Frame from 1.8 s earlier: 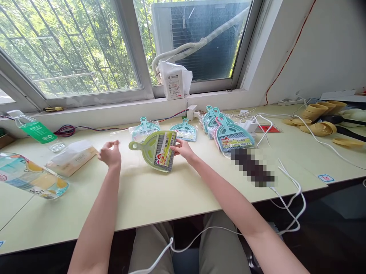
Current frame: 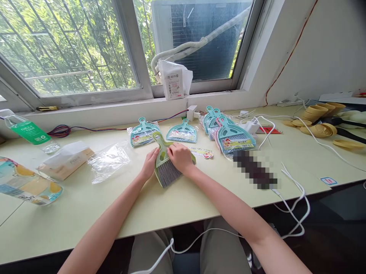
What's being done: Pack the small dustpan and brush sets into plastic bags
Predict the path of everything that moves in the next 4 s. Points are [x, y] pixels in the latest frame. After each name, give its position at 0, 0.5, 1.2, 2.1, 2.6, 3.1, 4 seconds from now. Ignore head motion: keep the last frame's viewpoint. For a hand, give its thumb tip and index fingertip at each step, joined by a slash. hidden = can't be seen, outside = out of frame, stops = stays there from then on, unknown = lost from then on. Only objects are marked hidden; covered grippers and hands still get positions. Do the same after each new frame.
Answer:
green dustpan: [169, 164] [163, 157] [158, 162] [168, 167] [168, 171] [167, 170] [161, 150]
green brush with grey bristles: [166, 164] [177, 160] [189, 155] [170, 167] [167, 170] [167, 169] [162, 151]
left hand: [161, 148]/[165, 152] [153, 145]/[157, 146] [147, 153]/[147, 154] [163, 153]/[167, 152] [165, 155]/[166, 158] [163, 154]/[165, 156] [155, 153]/[154, 148]

